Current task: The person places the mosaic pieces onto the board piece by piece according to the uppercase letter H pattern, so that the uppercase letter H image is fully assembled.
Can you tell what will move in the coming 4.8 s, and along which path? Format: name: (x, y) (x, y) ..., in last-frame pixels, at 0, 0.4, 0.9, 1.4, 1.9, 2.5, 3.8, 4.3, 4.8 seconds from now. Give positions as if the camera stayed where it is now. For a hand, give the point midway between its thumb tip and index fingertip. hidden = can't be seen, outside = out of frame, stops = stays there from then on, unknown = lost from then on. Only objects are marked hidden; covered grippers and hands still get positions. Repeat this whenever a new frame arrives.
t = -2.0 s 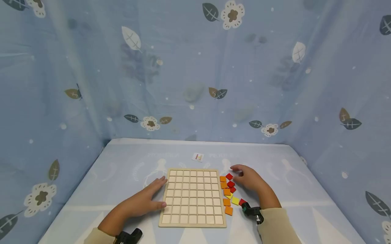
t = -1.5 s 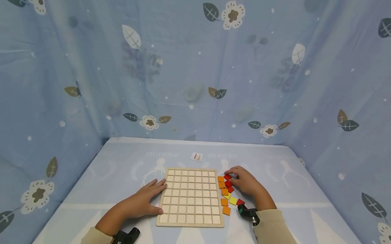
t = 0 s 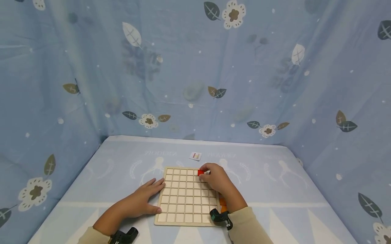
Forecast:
red square mosaic tile: (200, 173) (190, 175) (183, 177) stops
right hand: (197, 174) (186, 176) (179, 177) (179, 178) (181, 177) (207, 178) (224, 183) stops

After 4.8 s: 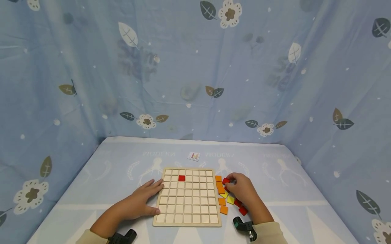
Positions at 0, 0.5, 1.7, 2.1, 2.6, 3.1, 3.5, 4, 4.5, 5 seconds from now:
red square mosaic tile: (226, 182) (216, 178) (181, 183) stops
right hand: (224, 182) (213, 180) (179, 184) (179, 185) (179, 185) (181, 184) (194, 181) (218, 184) (226, 190) (224, 189)

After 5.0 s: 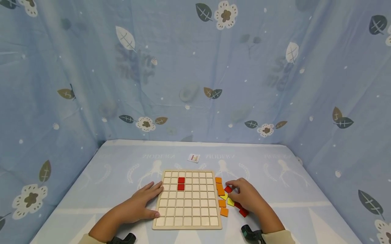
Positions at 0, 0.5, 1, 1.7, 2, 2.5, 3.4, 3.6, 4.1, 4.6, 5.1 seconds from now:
red square mosaic tile: (229, 190) (229, 191) (230, 190) (204, 184) (188, 186) (182, 192) (180, 194) stops
right hand: (224, 191) (225, 192) (226, 192) (201, 186) (186, 187) (180, 193) (178, 195) (178, 195) (178, 196) (182, 192) (204, 189)

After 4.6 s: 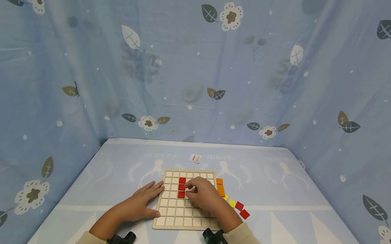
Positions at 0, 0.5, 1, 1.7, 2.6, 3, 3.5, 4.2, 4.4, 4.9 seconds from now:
red square mosaic tile: (239, 206) (239, 206) (239, 206) (239, 206) (239, 206) (239, 206) (236, 201) (192, 194) (185, 195) (181, 199)
right hand: (183, 192) (205, 190) (222, 196) (236, 209) (236, 209) (236, 209) (232, 203) (189, 198) (182, 198) (178, 202)

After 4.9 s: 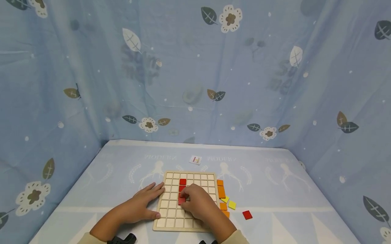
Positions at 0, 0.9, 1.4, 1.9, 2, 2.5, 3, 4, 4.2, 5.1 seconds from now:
red square mosaic tile: (247, 215) (247, 215) (247, 215) (247, 215) (247, 215) (247, 215) (247, 215) (247, 216) (247, 215) (214, 203)
right hand: (178, 203) (178, 206) (177, 207) (194, 200) (200, 199) (226, 206) (236, 215) (244, 220) (244, 220) (211, 205)

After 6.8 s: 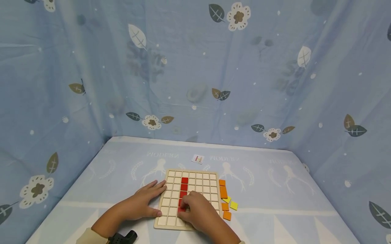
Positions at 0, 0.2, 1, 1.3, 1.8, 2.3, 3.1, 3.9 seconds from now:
right hand: (177, 215) (177, 215) (182, 209) (203, 201) (225, 201) (228, 204) stops

